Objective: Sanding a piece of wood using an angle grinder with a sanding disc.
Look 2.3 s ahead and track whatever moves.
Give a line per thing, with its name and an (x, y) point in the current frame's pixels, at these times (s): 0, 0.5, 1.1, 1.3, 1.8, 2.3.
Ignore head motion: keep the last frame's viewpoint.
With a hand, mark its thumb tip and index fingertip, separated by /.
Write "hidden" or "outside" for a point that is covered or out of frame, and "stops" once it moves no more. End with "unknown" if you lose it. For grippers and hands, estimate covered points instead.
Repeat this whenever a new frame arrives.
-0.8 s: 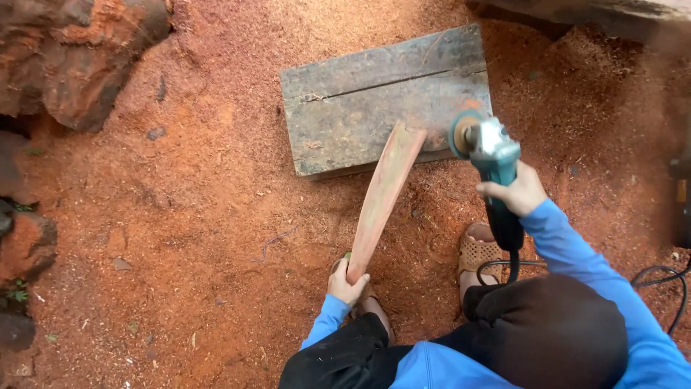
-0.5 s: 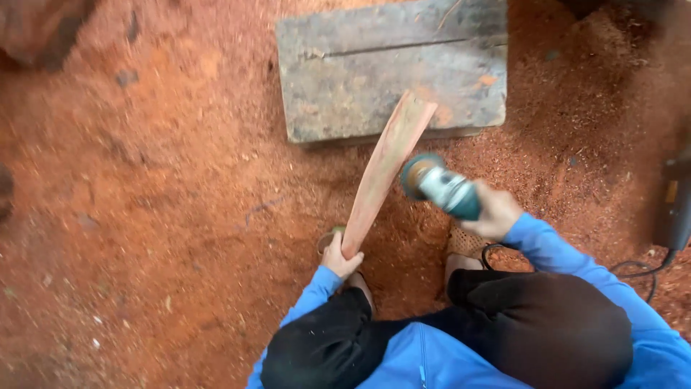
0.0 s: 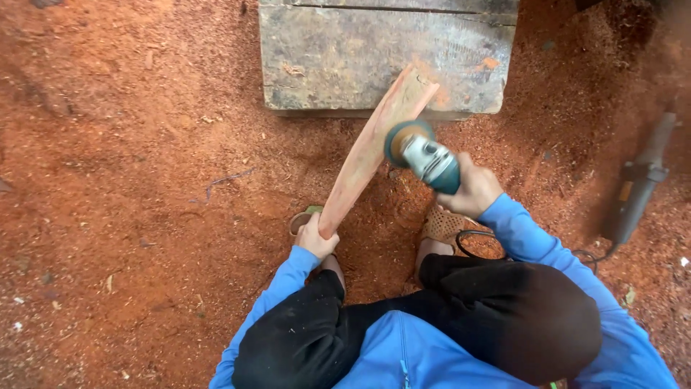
curved reddish wooden plank: (367, 152) (369, 154) (359, 166) (359, 166) (363, 183) (413, 176)
teal angle grinder with sanding disc: (435, 168) (458, 151) (531, 181) (547, 198) (548, 209) (478, 233)
left hand: (335, 232)/(324, 224) (334, 232)/(324, 225) (334, 238)/(324, 224) (336, 237)/(319, 220) (350, 242)/(344, 225) (376, 243)/(363, 225)
right hand: (433, 197)/(450, 164) (442, 178)/(465, 150) (502, 198)/(527, 175) (517, 214)/(546, 189) (517, 230)/(541, 198) (471, 261)/(489, 222)

